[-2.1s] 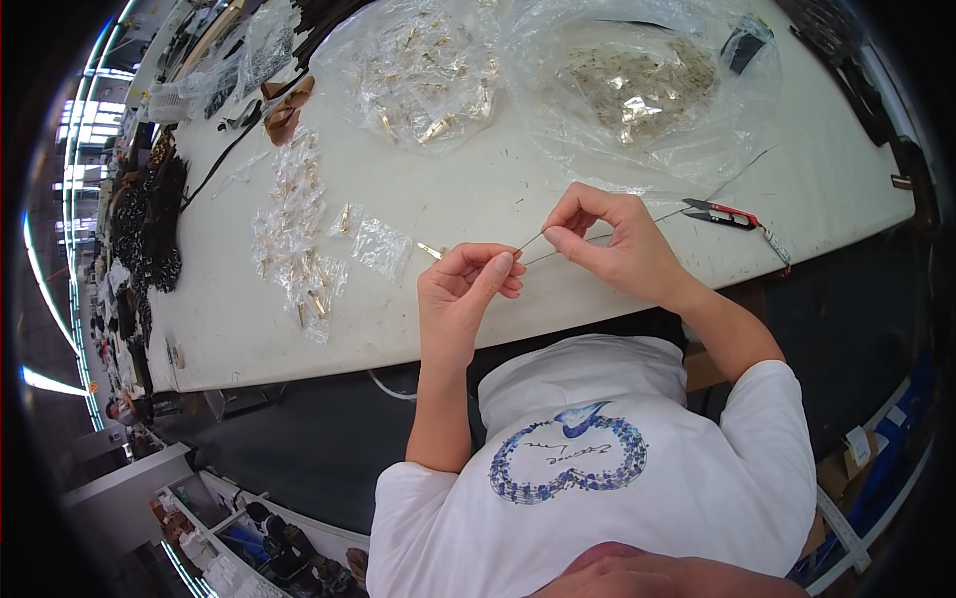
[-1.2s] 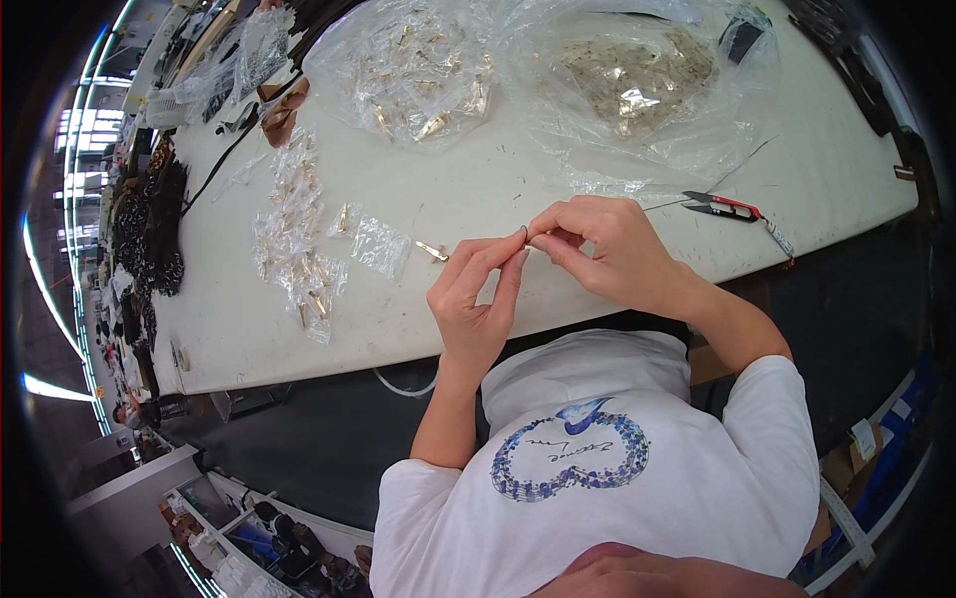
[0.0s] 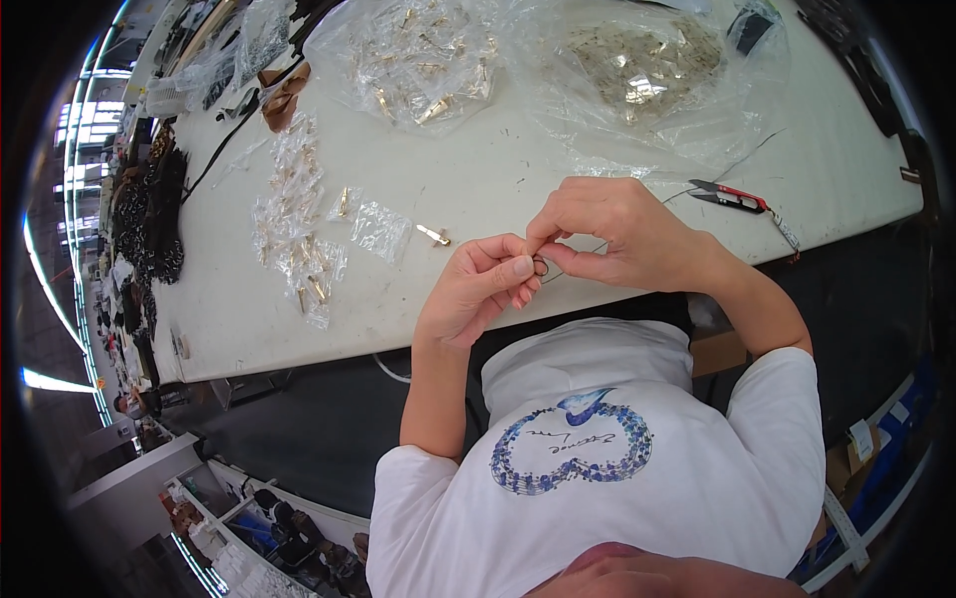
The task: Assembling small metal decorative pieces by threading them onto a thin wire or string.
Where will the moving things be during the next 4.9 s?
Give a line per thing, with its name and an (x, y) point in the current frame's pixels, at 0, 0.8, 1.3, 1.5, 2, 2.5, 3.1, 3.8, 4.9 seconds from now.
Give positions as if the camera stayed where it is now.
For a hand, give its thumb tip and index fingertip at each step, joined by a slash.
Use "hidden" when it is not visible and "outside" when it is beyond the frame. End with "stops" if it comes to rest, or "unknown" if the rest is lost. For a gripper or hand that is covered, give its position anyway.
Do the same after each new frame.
thin dark thread: (556, 275) (660, 202) (662, 199) (661, 198) (662, 196) (668, 197) (669, 199) (666, 201) (595, 235)
left hand: (521, 259)/(530, 262) (517, 253)/(518, 248) (514, 251)/(519, 248) (514, 252)/(518, 247) (517, 253)/(519, 246) (525, 254)/(528, 244) (534, 258)/(531, 238) (524, 252)/(528, 244) (523, 255)/(534, 248)

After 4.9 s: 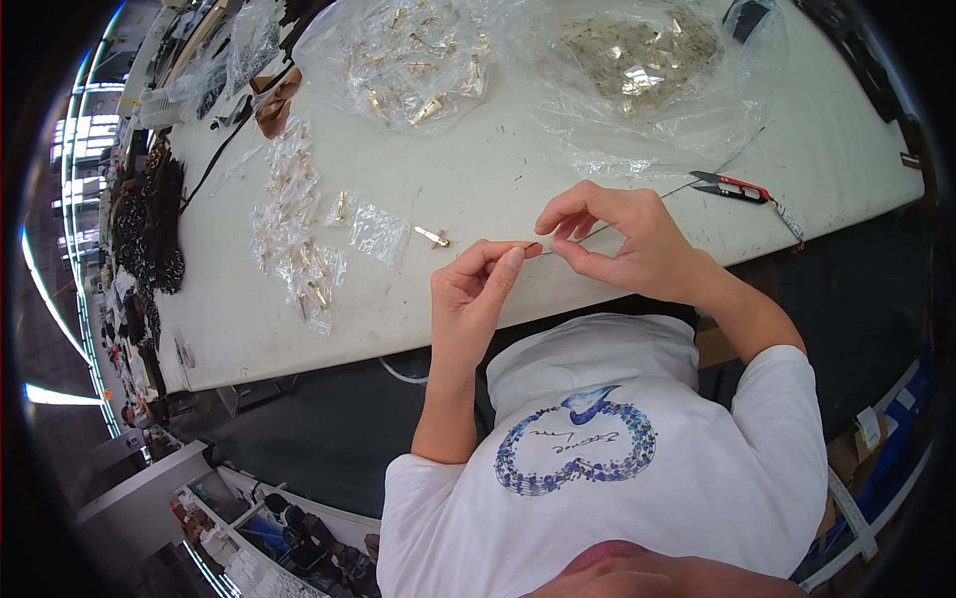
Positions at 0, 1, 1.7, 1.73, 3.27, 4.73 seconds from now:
thin dark thread: (595, 232) (676, 188) (589, 235) (591, 238) (512, 239) hidden
left hand: (521, 255)/(532, 247) (545, 250)/(550, 228) (523, 257)/(531, 239) (520, 255)/(526, 234) (408, 239)/(410, 237) (451, 242)/(427, 235)
right hand: (562, 253)/(552, 238) (564, 243)/(562, 238) (555, 237)/(559, 230) (553, 242)/(558, 234) (542, 252)/(533, 254) unknown

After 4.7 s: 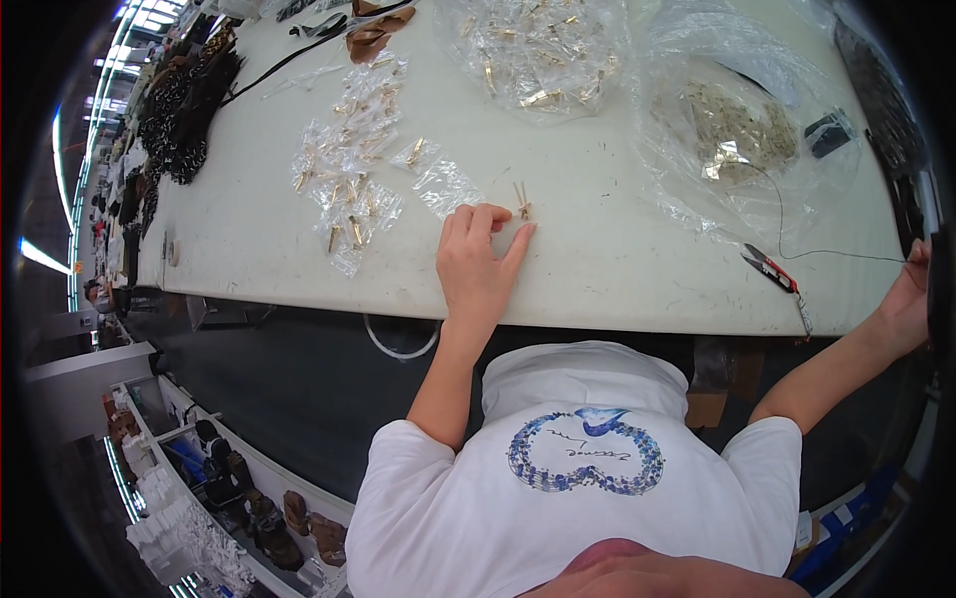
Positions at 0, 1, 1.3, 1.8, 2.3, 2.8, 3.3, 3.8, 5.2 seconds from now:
gold metal T-shaped piece: (524, 206) (620, 223) (628, 215) (614, 212) (627, 223) (641, 207) (587, 179) (616, 206) (610, 212)
clear triangular plastic piece: hidden hidden hidden hidden hidden (642, 197) (603, 184) (613, 185) (606, 197)
left hand: (525, 228)/(505, 212) (604, 232)/(595, 221) (613, 233)/(612, 223) (599, 230)/(596, 228) (610, 240)/(609, 236) (606, 220)/(609, 212) (573, 205)/(581, 199) (592, 224)/(597, 220) (592, 226)/(587, 214)

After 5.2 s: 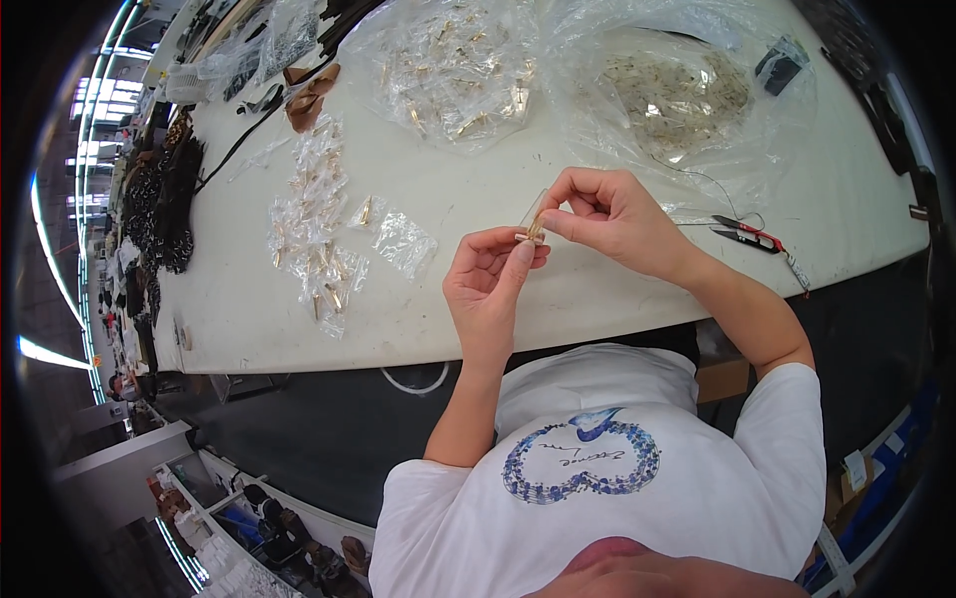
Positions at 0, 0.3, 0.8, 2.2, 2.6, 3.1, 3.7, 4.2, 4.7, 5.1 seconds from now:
thin dark thread: (726, 194) (726, 194) (726, 194) (695, 232) (697, 231) (692, 233) (692, 232) (688, 240) (684, 241) (618, 227)
gold metal T-shaped piece: (533, 230) (531, 231) (503, 240) (505, 255) (509, 256) (526, 263) (531, 268) (538, 278) (535, 264) (461, 248)
clear triangular plastic piece: (533, 212) (531, 212) (506, 222) (508, 234) (512, 235) (532, 254) (544, 249) (542, 253) (541, 257) (461, 230)
left hand: (527, 245)/(520, 234) (520, 243)/(513, 232) (490, 255)/(492, 242) (488, 268)/(493, 254) (492, 269)/(497, 255) (511, 276)/(506, 260) (520, 279)/(518, 259) (539, 277)/(538, 261) (521, 272)/(522, 264) (456, 263)/(455, 247)
right hand: (552, 222)/(553, 222) (553, 223)/(552, 221) (575, 229)/(552, 224) (539, 254)/(527, 247) (539, 257)/(527, 251) (549, 259)/(532, 257) (554, 258)/(536, 240) (554, 279)/(545, 272) (542, 231)/(539, 221) (825, 193)/(804, 164)

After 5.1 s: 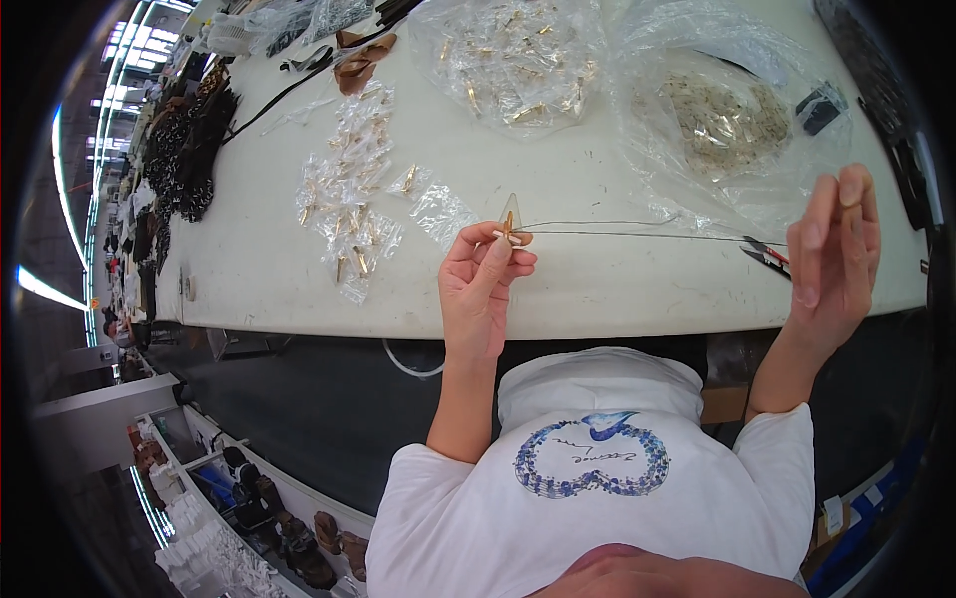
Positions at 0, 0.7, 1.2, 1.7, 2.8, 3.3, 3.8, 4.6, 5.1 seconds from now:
thin dark thread: (657, 233) (663, 236) (607, 247) (572, 258) (587, 301) (581, 298) (584, 297) (604, 251) (585, 286)
gold metal T-shaped piece: (508, 230) (454, 220) (499, 232) (539, 242) hidden (548, 238) (550, 237) (556, 234) (544, 260)
clear triangular plastic piece: (511, 212) (454, 204) (501, 218) (546, 229) hidden (554, 222) (555, 222) (562, 217) (549, 238)
left hand: (501, 244)/(502, 229) (447, 237)/(445, 222) (489, 248)/(484, 227) (526, 253)/(521, 241) unknown
right hand: (852, 219)/(836, 193) (907, 280)/(898, 305) (694, 250)/(692, 232) (573, 281)/(582, 246) (570, 268)/(581, 241) unknown

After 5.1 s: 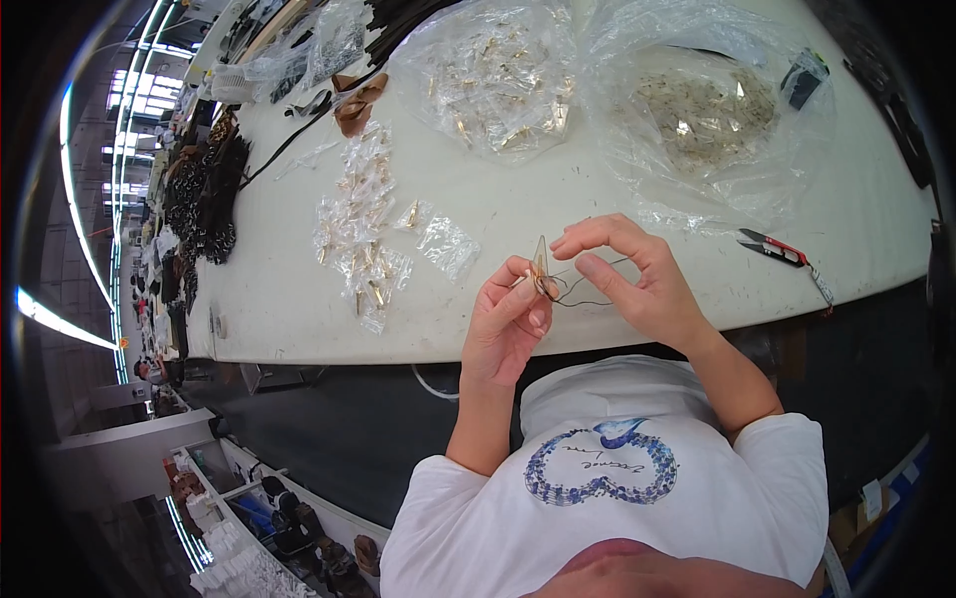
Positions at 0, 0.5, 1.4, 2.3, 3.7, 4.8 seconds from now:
thin dark thread: (580, 299) (536, 284) (592, 253) (611, 281) (526, 313) (525, 313)
gold metal T-shaped piece: (538, 278) (486, 291) (429, 307) (411, 327) (485, 315) (493, 317)
clear triangular plastic piece: (541, 257) (474, 266) (426, 290) (400, 317) (468, 311) (476, 314)
left hand: (521, 281)/(526, 269) (479, 295)/(487, 277) (421, 317)/(425, 306) (412, 334)/(410, 323) (485, 325)/(484, 308) (488, 325)/(494, 310)
right hand: (582, 265)/(575, 254) (584, 246)/(584, 240) (832, 204)/(822, 198) (875, 216)/(867, 200) (539, 330)/(522, 285) (543, 326)/(525, 287)

